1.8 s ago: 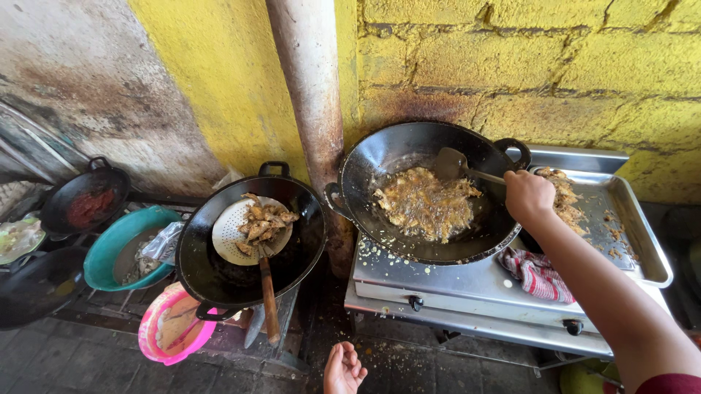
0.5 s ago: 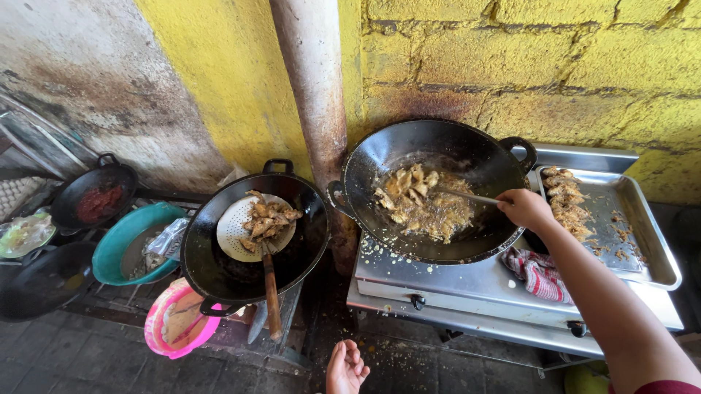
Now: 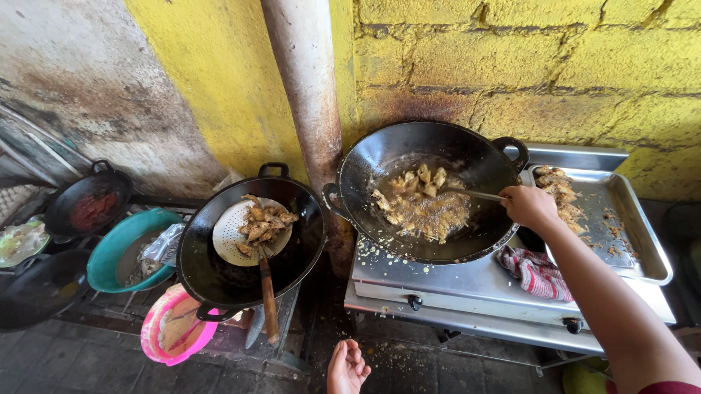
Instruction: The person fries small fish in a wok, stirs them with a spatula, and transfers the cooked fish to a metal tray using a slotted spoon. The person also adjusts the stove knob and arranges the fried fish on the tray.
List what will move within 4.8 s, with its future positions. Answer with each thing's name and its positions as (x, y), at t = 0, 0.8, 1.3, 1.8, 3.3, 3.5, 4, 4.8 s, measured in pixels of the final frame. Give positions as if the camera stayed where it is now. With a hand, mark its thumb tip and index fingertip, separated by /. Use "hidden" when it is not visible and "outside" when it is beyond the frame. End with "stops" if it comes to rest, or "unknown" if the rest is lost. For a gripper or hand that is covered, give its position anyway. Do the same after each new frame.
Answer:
metal spatula: (467, 193) (448, 195) (465, 187) (442, 163) (412, 179) (412, 172) (418, 182) (423, 168)
left hand: (342, 343)/(355, 346) (340, 342)/(353, 346) (345, 340)/(358, 344) (345, 338)/(357, 342) (304, 302)/(315, 308) (306, 303)/(317, 309) (309, 305)/(319, 311) (314, 307)/(325, 314)
right hand: (503, 202)/(503, 197) (489, 208)/(487, 202) (506, 203)/(505, 198) (468, 161)/(471, 159) (451, 188)/(450, 189) (447, 191)/(446, 190) (457, 194)/(458, 193) (462, 200)/(458, 189)

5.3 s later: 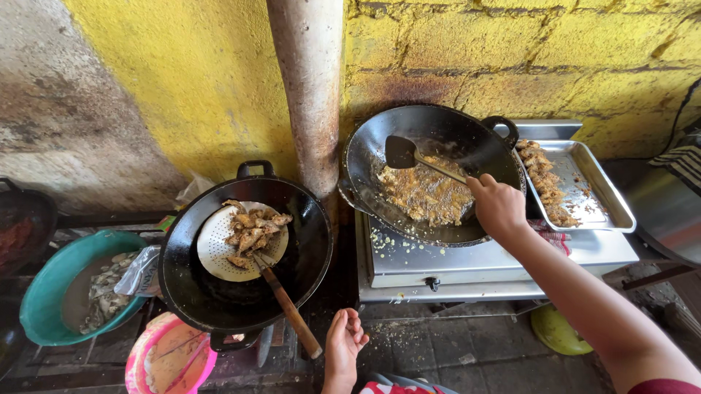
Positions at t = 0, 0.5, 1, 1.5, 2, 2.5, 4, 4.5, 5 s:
metal spatula: (429, 165) (451, 196) (456, 213) (356, 270) (318, 274) (302, 284) (286, 285) stops
left hand: (343, 312)/(355, 317) (324, 320)/(333, 327) (299, 354)/(310, 358) outside outside outside outside outside (345, 393)/outside
right hand: (483, 193)/(472, 183) (487, 238)/(489, 228) (491, 273)/(481, 275) (405, 335)/(405, 318) (331, 290)/(331, 285) (316, 301)/(321, 295) (448, 278)/(432, 281) stops

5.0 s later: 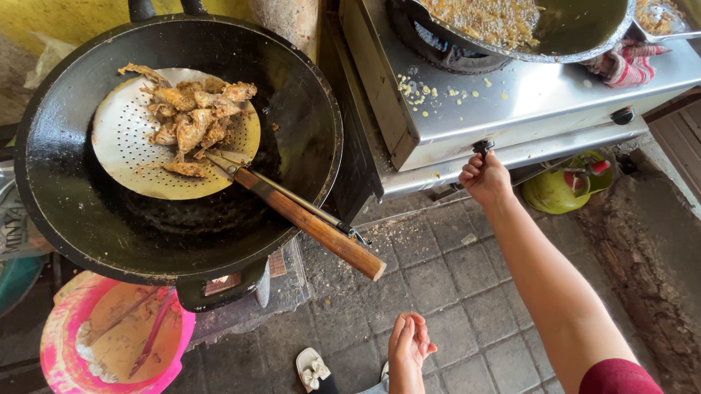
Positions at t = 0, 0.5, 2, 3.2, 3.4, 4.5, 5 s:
slotted spoon with wooden handle: (221, 164) (221, 164) (221, 164) (175, 173) (173, 144) (133, 152) (203, 220)
left hand: (408, 318)/(420, 322) (406, 317)/(418, 321) outside (270, 299)/(282, 306) (284, 300)/(307, 308) (255, 275)/(272, 290) (269, 323)/(287, 334)
right hand: (495, 151)/(481, 159) (493, 155)/(476, 162) (397, 244)/(403, 226) (312, 267)/(320, 280) (322, 265)/(329, 279) (375, 355)/(349, 363) (454, 355)/(436, 356)

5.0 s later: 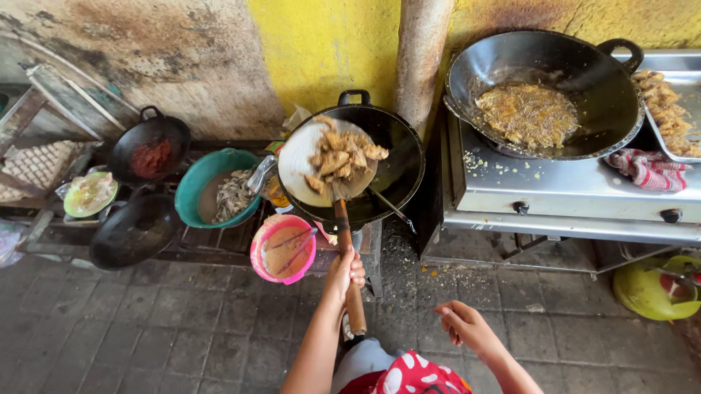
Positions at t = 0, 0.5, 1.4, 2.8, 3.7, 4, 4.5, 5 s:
slotted spoon with wooden handle: (336, 190) (337, 191) (318, 180) (393, 155) (601, 105) (593, 105) (539, 129) (591, 110)
left hand: (349, 245)/(355, 256) (348, 249)/(353, 260) (312, 244)/(320, 255) (381, 248)/(389, 260) (541, 191)/(544, 204) (544, 193)/(549, 204) (540, 215)/(544, 220) (603, 210)/(610, 215)
right hand: (446, 310)/(437, 313) (460, 317)/(451, 318) (424, 317)/(419, 319) (520, 349)/(510, 351) (626, 264)/(613, 262) (674, 213)/(663, 213) outside (697, 92)/(694, 88)

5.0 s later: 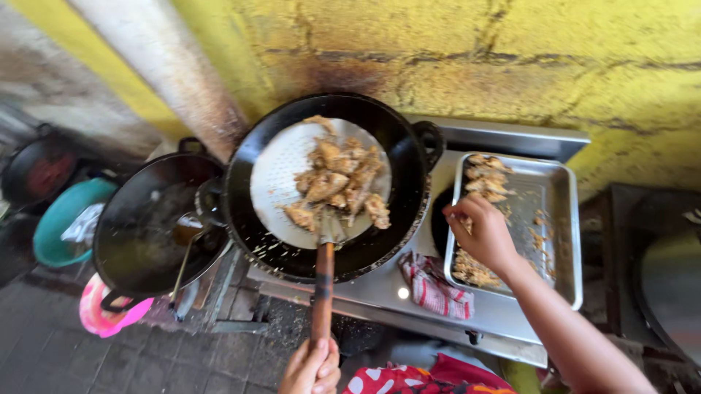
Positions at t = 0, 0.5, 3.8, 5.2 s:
slotted spoon with wooden handle: (326, 224) (340, 235) (334, 228) (356, 240)
small fried fish: hidden (358, 166) (542, 166) (527, 183)
left hand: (322, 343)/(332, 350) (340, 358)/(350, 365) (325, 350)/(334, 355) (356, 357)/(364, 369)
right hand: (449, 221)/(448, 215) (368, 156)/(355, 155) (546, 140)/(551, 130) (370, 196)/(369, 187)

